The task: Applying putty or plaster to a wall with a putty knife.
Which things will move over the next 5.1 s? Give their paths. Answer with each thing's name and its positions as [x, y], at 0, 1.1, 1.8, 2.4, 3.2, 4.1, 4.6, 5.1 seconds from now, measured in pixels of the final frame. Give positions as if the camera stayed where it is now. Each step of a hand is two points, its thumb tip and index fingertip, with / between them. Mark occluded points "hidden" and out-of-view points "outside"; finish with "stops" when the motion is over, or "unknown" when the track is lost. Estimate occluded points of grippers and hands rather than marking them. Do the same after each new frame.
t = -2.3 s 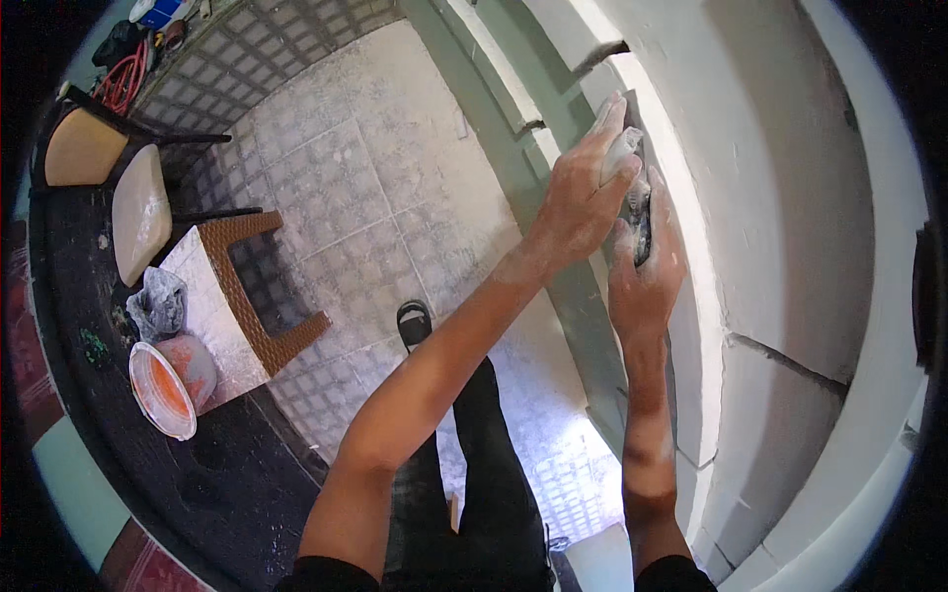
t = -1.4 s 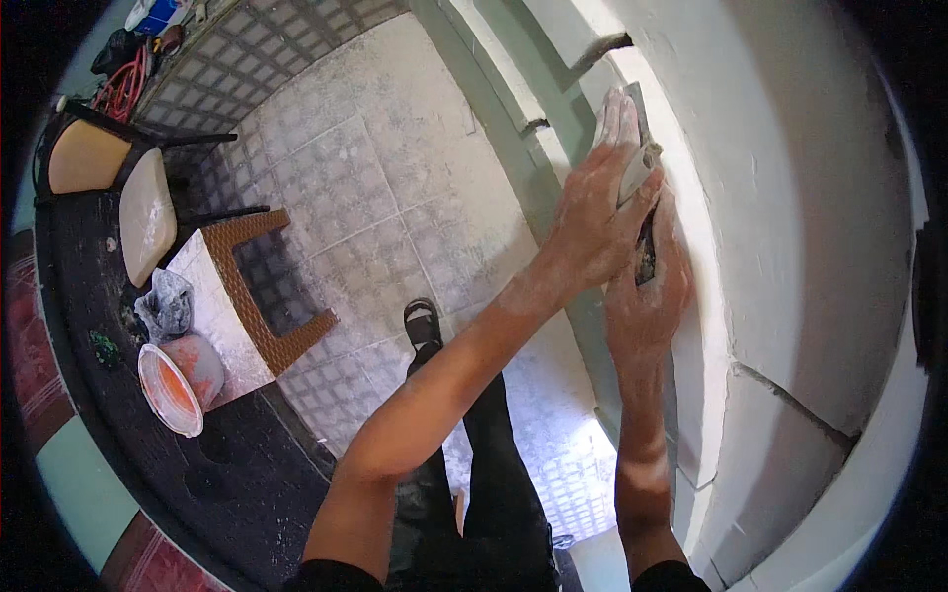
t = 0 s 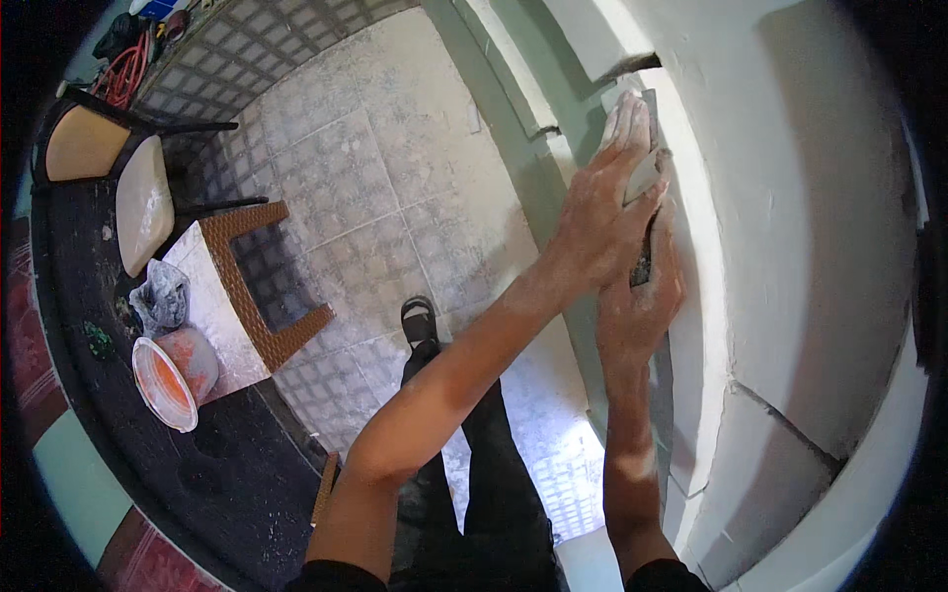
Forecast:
metal putty knife: [653, 184] [646, 185] [640, 189] [747, 269] [739, 263] [747, 265] stops
folded piece of sandpaper: [641, 176] [635, 180] [634, 179] [613, 145] [649, 117] [622, 91] [629, 131] [633, 116]
left hand: [666, 187]/[633, 114] [656, 174]/[631, 136] [655, 177]/[618, 119] [611, 178]/[597, 141] [644, 138]/[641, 120] [626, 126]/[608, 116] [627, 150]/[611, 136] [611, 115]/[602, 118]
right hand: [615, 243]/[656, 205] [612, 227]/[659, 188] [606, 227]/[649, 188] [716, 315]/[746, 279] [702, 311]/[735, 277] [709, 311]/[745, 283] stops

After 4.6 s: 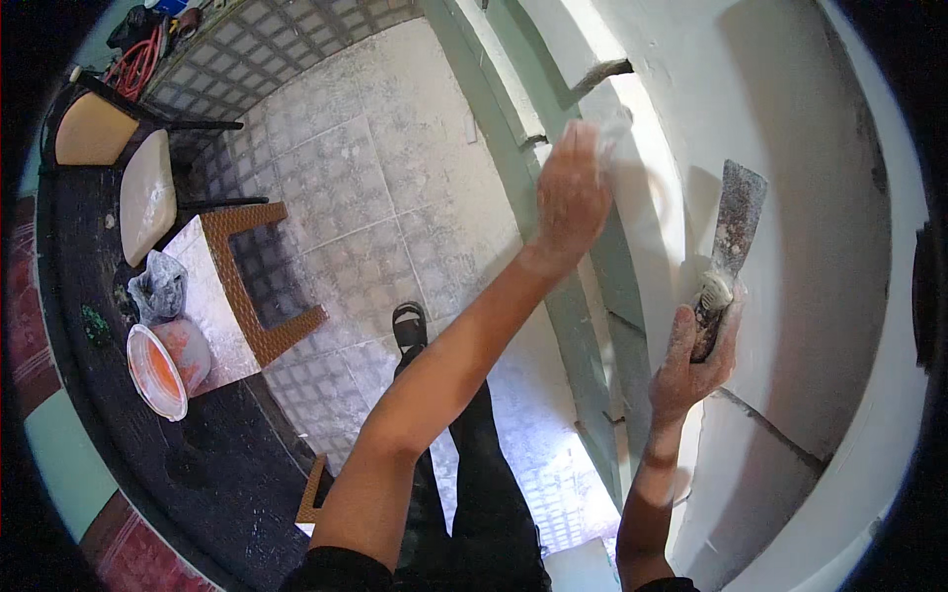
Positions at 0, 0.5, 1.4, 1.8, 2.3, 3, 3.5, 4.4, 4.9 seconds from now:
metal putty knife: [726, 263] [732, 262] [735, 258] [735, 258] [730, 262] [727, 257] [731, 257] [624, 274] [623, 263]
folded piece of sandpaper: [610, 130] [615, 116] [636, 89] [616, 95] [614, 106] [570, 104] [592, 179] [535, 231] [613, 278]
left hand: [608, 148]/[593, 135] [592, 115]/[585, 118] [626, 126]/[604, 101] [626, 128]/[606, 116] [599, 122]/[578, 115] [569, 124]/[548, 112] [598, 193]/[584, 180] [547, 241]/[533, 222] [602, 295]/[621, 206]
right hand: [685, 306]/[723, 279] [691, 305]/[725, 276] [693, 300]/[730, 271] [694, 301]/[736, 271] [693, 300]/[731, 269] [688, 298]/[729, 270] [690, 300]/[731, 273] [609, 309]/[632, 278] [606, 295]/[630, 267]

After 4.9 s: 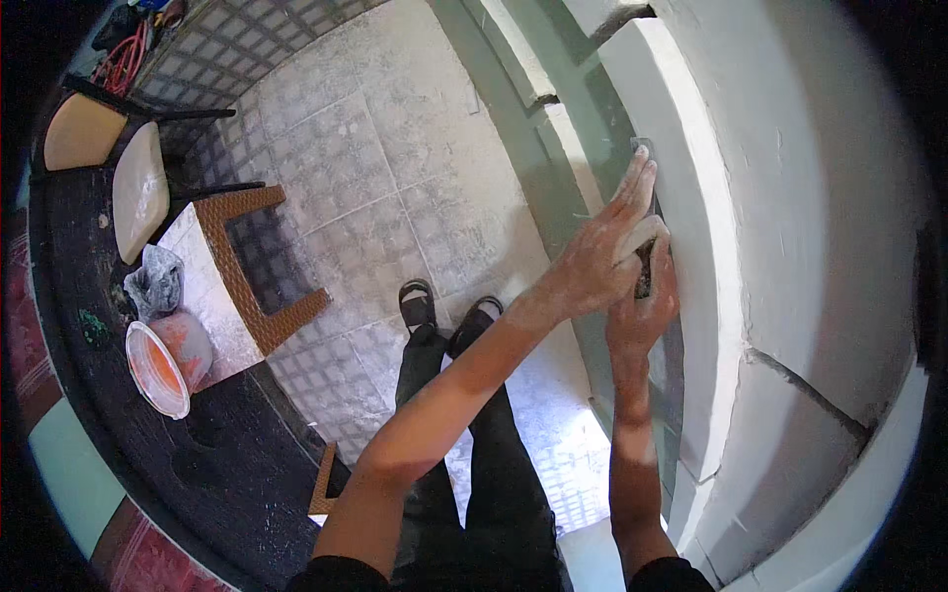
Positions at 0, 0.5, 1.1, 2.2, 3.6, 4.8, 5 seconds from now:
metal putty knife: [647, 222] [642, 197] [645, 221] [632, 176] [612, 119] [539, 329] [551, 316]
folded piece of sandpaper: [638, 237] [631, 202] [637, 231] [623, 179] [610, 115] [580, 67] [665, 125]
left hand: [627, 257]/[644, 160] [621, 225]/[627, 128] [626, 246]/[639, 158] [617, 208]/[622, 121] [604, 143]/[614, 117] [601, 96]/[583, 89] [680, 155]/[657, 115]
right hand: [630, 257]/[653, 228] [625, 233]/[650, 202] [630, 258]/[654, 228] [616, 211]/[640, 179] [591, 162]/[624, 133] [529, 356]/[541, 341] [543, 367]/[554, 342]

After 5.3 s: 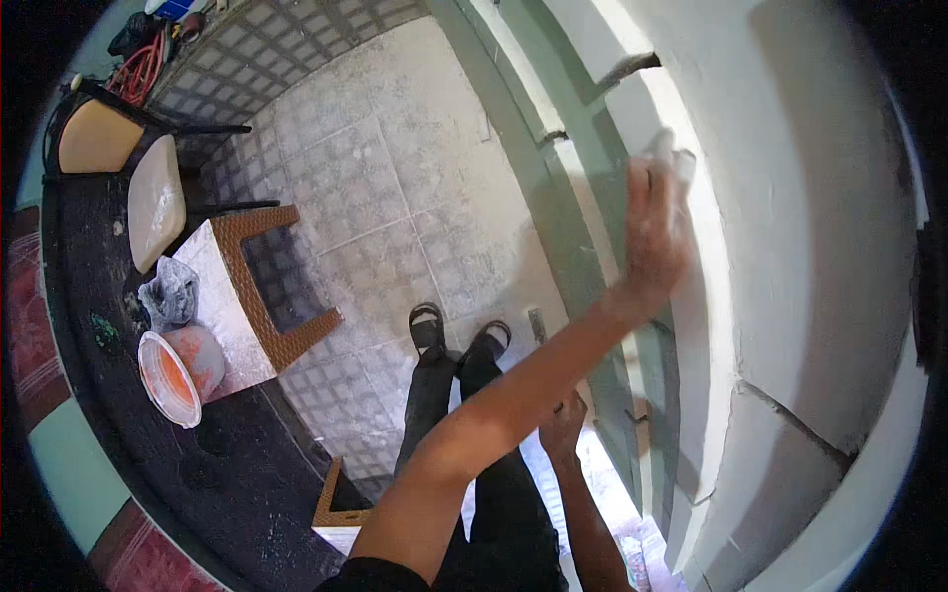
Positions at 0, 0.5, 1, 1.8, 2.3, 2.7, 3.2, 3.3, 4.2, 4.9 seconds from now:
metal putty knife: [544, 343] [716, 270] [717, 230] [712, 230] [718, 231] [713, 235] [701, 256] [703, 263] outside outside
folded piece of sandpaper: [673, 166] [639, 152] [603, 131] [601, 155] [334, 369] [335, 430] [270, 346] [261, 335] outside outside
left hand: [674, 174]/[659, 124] [647, 153]/[628, 155] [613, 127]/[605, 140] [593, 162]/[584, 153] [344, 369]/[325, 363] [342, 429]/[329, 425] [275, 346]/[271, 338] [268, 331]/[265, 323] outside outside
right hand: [540, 390]/[548, 372] [702, 325]/[721, 291] [709, 280]/[728, 235] [707, 280]/[726, 235] [713, 275]/[738, 247] [705, 271]/[720, 257] [689, 297]/[720, 282] [691, 305]/[720, 290] outside outside

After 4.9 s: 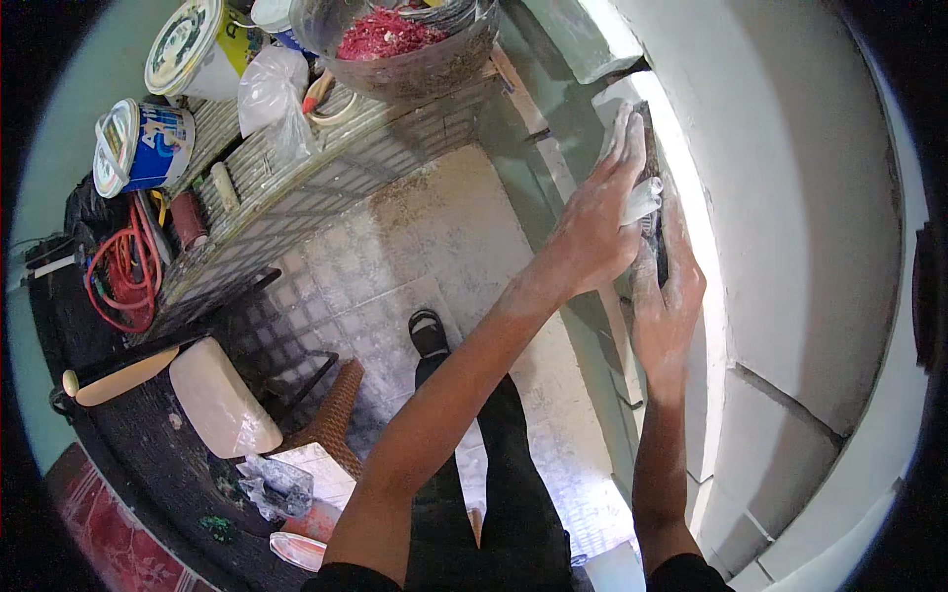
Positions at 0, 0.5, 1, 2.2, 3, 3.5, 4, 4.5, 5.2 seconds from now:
metal putty knife: [653, 192] [647, 185] [646, 198] [620, 168] [615, 172] [624, 192] [613, 175] [617, 193] [605, 189]
folded piece of sandpaper: [641, 200] [643, 191] [642, 205] [617, 168] [614, 174] [616, 198] [610, 172] [607, 201] [603, 195]
left hand: [627, 213]/[628, 118] [621, 202]/[623, 120] [636, 205]/[627, 121] [627, 166]/[603, 94] [616, 172]/[601, 104] [601, 206]/[612, 128] [610, 168]/[603, 116] [615, 196]/[603, 129] [607, 194]/[593, 124]
right hand: [645, 246]/[665, 198] [638, 236]/[659, 188] [635, 257]/[652, 208] [616, 222]/[627, 173] [610, 224]/[625, 179] [616, 237]/[630, 190] [609, 216]/[621, 167] [610, 236]/[627, 185] [604, 226]/[615, 178]

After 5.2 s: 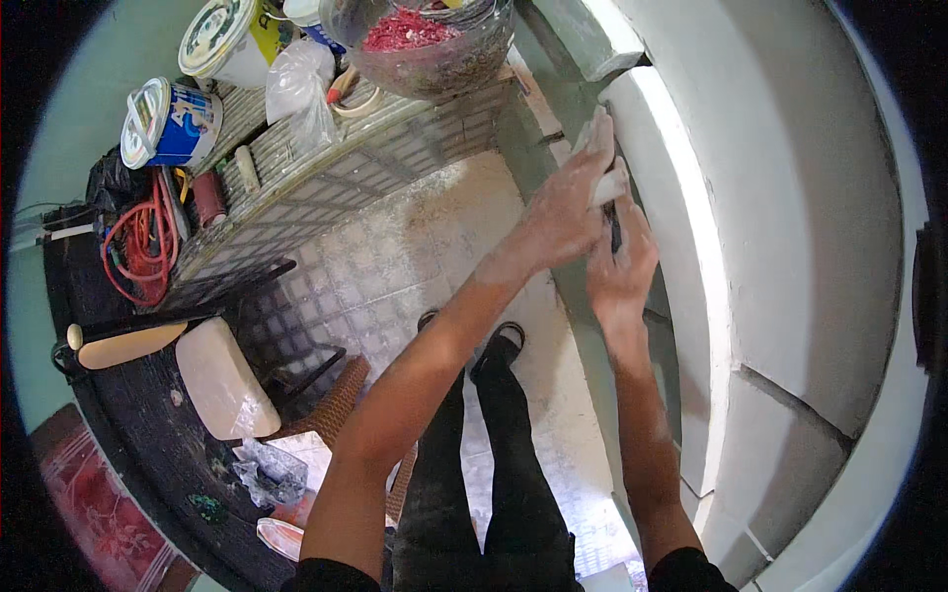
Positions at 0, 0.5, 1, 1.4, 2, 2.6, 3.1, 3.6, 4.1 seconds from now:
metal putty knife: [610, 181] [615, 169] [612, 187] [618, 169] [626, 174] [638, 186] [632, 164] [634, 142] [662, 179]
folded piece of sandpaper: [609, 186] [614, 172] [607, 190] [620, 174] [623, 180] [636, 195] [628, 168] [628, 139] [542, 127]
left hand: [612, 185]/[599, 117] [604, 190]/[613, 108] [618, 180]/[605, 122] [625, 171]/[618, 111] [629, 178]/[626, 114] [643, 194]/[634, 120] [634, 170]/[631, 101] [627, 163]/[630, 120] [582, 145]/[576, 134]
right hand: [609, 218]/[620, 169] [610, 213]/[626, 165] [607, 225]/[622, 180] [614, 213]/[629, 168] [615, 217]/[630, 174] [625, 233]/[643, 183] [625, 208]/[641, 157] [625, 184]/[640, 137] [649, 225]/[678, 178]

